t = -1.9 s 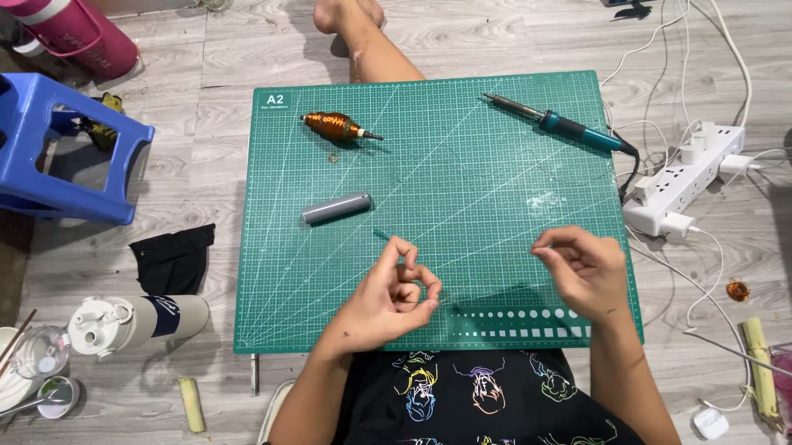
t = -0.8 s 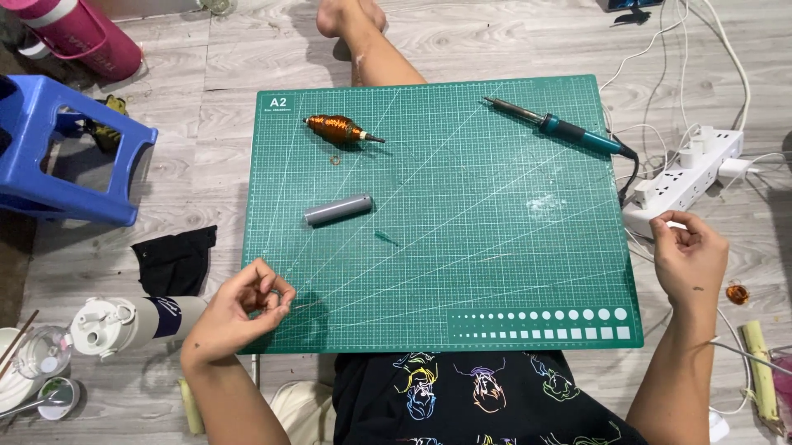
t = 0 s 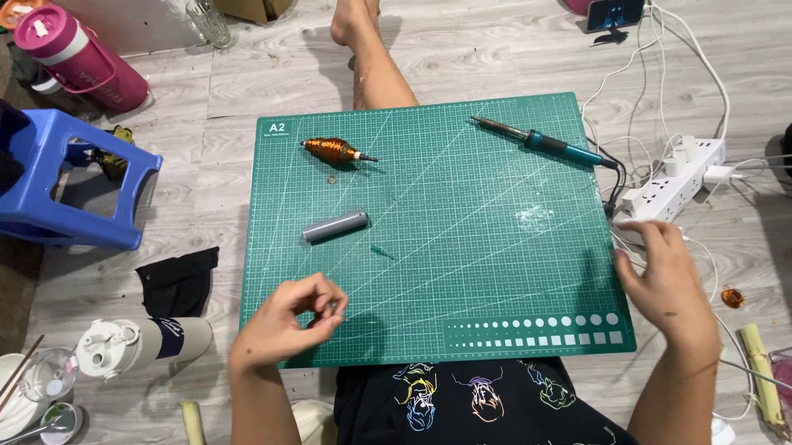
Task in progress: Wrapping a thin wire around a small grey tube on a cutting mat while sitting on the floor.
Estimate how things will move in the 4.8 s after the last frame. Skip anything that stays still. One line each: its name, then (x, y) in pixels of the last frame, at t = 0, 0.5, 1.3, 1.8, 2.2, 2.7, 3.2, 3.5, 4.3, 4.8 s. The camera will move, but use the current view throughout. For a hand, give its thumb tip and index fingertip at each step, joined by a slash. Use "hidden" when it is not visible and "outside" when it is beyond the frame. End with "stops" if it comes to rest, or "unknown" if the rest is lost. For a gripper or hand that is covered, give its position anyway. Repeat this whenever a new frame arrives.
small grey tube: (335, 226) (335, 226) hidden hidden (345, 221) (371, 219) (390, 226) (393, 227) stops
thin copper wire: (460, 275) (439, 258) (404, 233) (398, 227) hidden hidden hidden hidden hidden hidden
left hand: (341, 325)/(320, 317) (419, 240)/(400, 233) (382, 232)/(372, 227) (380, 224)/(367, 219) (349, 216)/(342, 205) (383, 225)/(379, 205) (405, 224)/(413, 196) (403, 217)/(408, 193) (408, 215)/(411, 210) (411, 220)/(407, 212)
right hand: (618, 256)/(622, 226) (430, 251)/(415, 214) (423, 243)/(427, 235) (417, 234)/(407, 226) (426, 230)/(418, 227) (426, 230)/(417, 228) (436, 215)/(417, 206) (436, 219)/(417, 209) (435, 222)/(425, 217) (432, 219)/(427, 218)

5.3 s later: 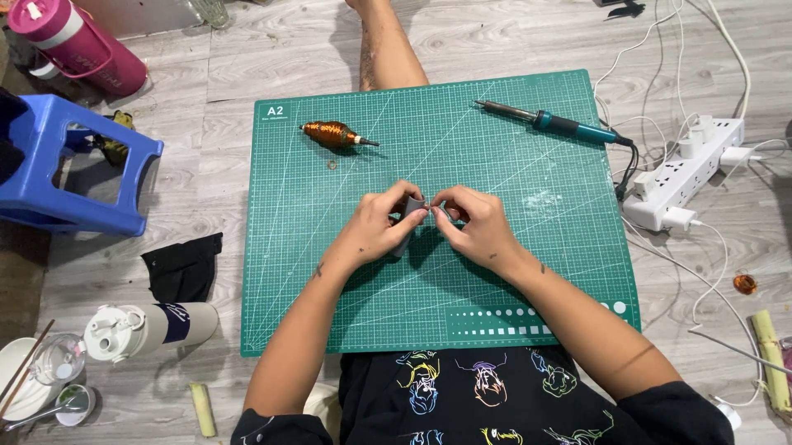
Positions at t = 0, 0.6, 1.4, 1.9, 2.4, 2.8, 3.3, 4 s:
small grey tube: (407, 219) (406, 211) (399, 204) (390, 206) (401, 206) (396, 203) (380, 202) (389, 202)
left hand: (421, 214)/(417, 201) (421, 213)/(422, 201) (417, 212)/(422, 188) (418, 207)/(420, 203) (423, 199)/(421, 199) (416, 197)/(417, 197) (414, 192)/(416, 190) (416, 198)/(423, 185)

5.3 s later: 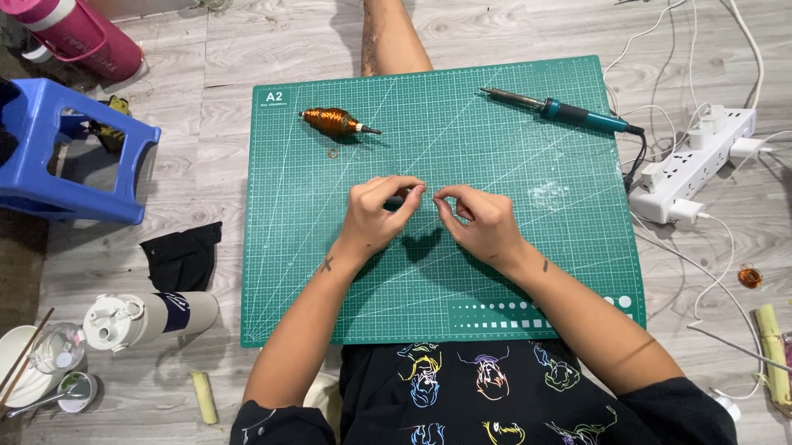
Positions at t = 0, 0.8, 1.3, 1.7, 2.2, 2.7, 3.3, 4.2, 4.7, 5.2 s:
small grey tube: (391, 201) (389, 200) (413, 193) (409, 199) (417, 205) (415, 205) (415, 197) (415, 193) (416, 189) (421, 210)
left hand: (422, 187)/(423, 184) (390, 216)/(389, 182) (408, 192)/(414, 177) (408, 198)/(415, 181) (424, 215)/(423, 193) (422, 213)/(421, 192) (423, 209)/(421, 189) (424, 200)/(422, 178) (435, 196)/(427, 168) (429, 199)/(417, 201)
right hand: (444, 198)/(438, 195) (440, 207)/(435, 207) (447, 218)/(444, 219) (450, 215)/(450, 217) (458, 215)/(458, 225) (461, 211)/(460, 221) (458, 202)/(456, 209) (452, 193)/(447, 189) (457, 192)/(454, 195) (442, 221)/(445, 225)

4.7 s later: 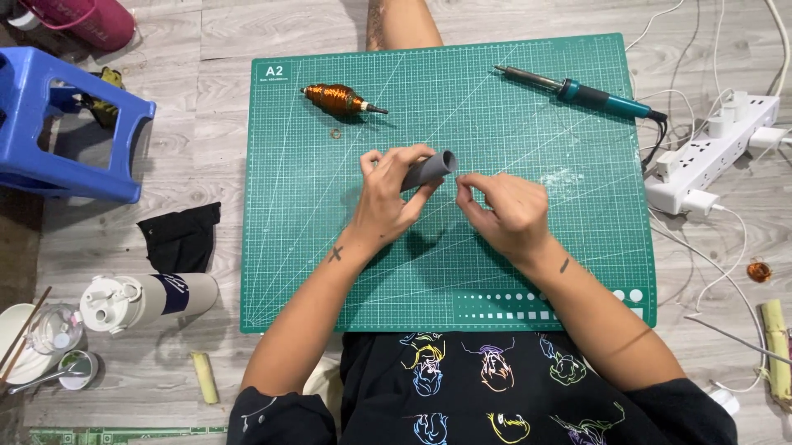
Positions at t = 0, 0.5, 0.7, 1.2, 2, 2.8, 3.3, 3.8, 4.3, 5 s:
small grey tube: (424, 172) (429, 195) (430, 195) (430, 194) (431, 191) (436, 177) (434, 183) (441, 201) (448, 213) (445, 212)
left hand: (443, 180)/(437, 150) (438, 183)/(425, 185) (436, 180)/(426, 187) (438, 186)/(448, 207) (443, 189)/(449, 193) (442, 181)/(457, 175) (441, 185)/(458, 181) (447, 194)/(446, 215) (455, 199)/(450, 234) (455, 202)/(461, 230)
right hand: (468, 177)/(464, 180) (452, 208)/(455, 212) (452, 209)/(455, 213) (455, 206)/(457, 210) (457, 197)/(453, 197) (461, 183)/(459, 178) (457, 189)/(456, 187) (457, 206)/(462, 209) (464, 214)/(464, 218) (468, 209)/(462, 215)

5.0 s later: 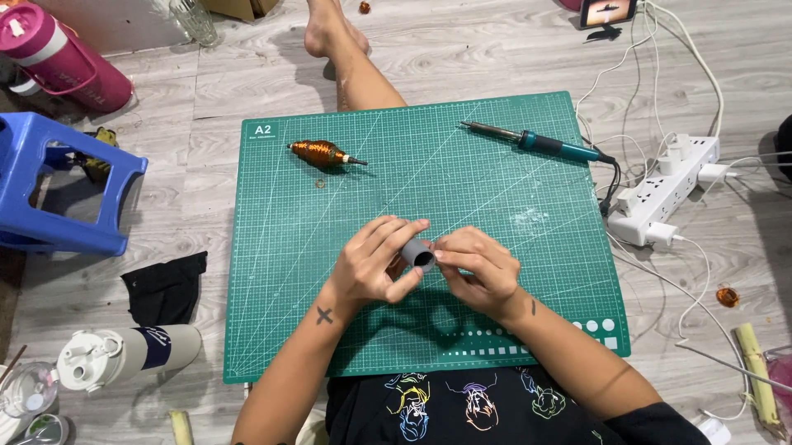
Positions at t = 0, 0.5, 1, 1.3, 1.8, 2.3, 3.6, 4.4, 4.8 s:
small grey tube: (416, 253) (415, 238) (416, 231) (412, 231) (412, 229) (412, 232) (405, 243) (404, 232) (404, 233)
left hand: (425, 244)/(430, 269) (418, 239)/(421, 248) (423, 245)/(417, 240) (429, 241)/(417, 229) (428, 243)/(422, 224) (420, 240)/(420, 195) (410, 227)/(428, 211) stops
right hand: (435, 250)/(430, 256) (439, 236)/(436, 240) (434, 229)/(437, 233) (432, 227)/(435, 230) (434, 221)/(434, 223) (433, 221)/(431, 223) (429, 222)/(424, 226) (421, 226)/(421, 230) (422, 228)/(422, 232)

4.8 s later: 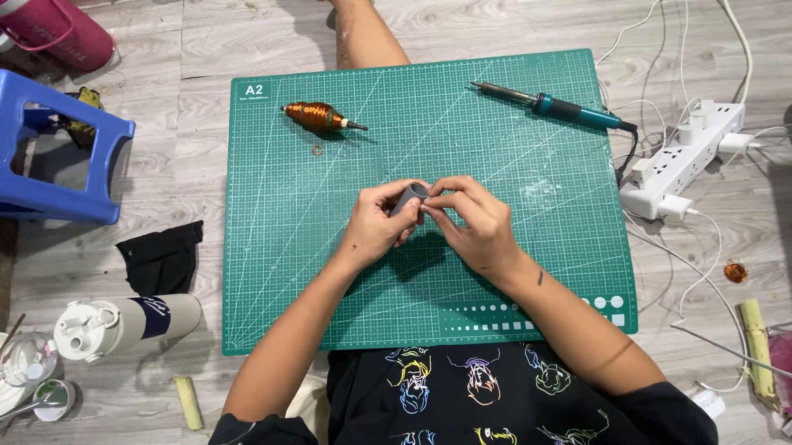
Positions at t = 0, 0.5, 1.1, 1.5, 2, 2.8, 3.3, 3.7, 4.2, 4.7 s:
small grey tube: (408, 204) (403, 219) (408, 206) (404, 202) (367, 181) (410, 201) (360, 173) (308, 153) (373, 176) (400, 196)
thin copper wire: hidden hidden hidden (419, 208) (411, 194) (423, 215) (392, 185) (385, 182) (402, 189) (419, 196)
left hand: (417, 202)/(429, 182) (407, 197)/(431, 182) (410, 197)/(432, 188) (407, 194)/(426, 189) (370, 173)/(388, 169) (419, 201)/(430, 198) (366, 167)/(381, 163) (306, 139)/(324, 138) (383, 175)/(394, 167) (406, 188)/(422, 179)
right hand: (428, 199)/(429, 204) (429, 199)/(428, 201) (427, 203)/(425, 202) (437, 207)/(430, 205) (440, 204)/(435, 198) (431, 205)/(428, 204) (429, 213)/(432, 217) (440, 209)/(437, 212) (438, 228)/(424, 158) (431, 206)/(424, 195)

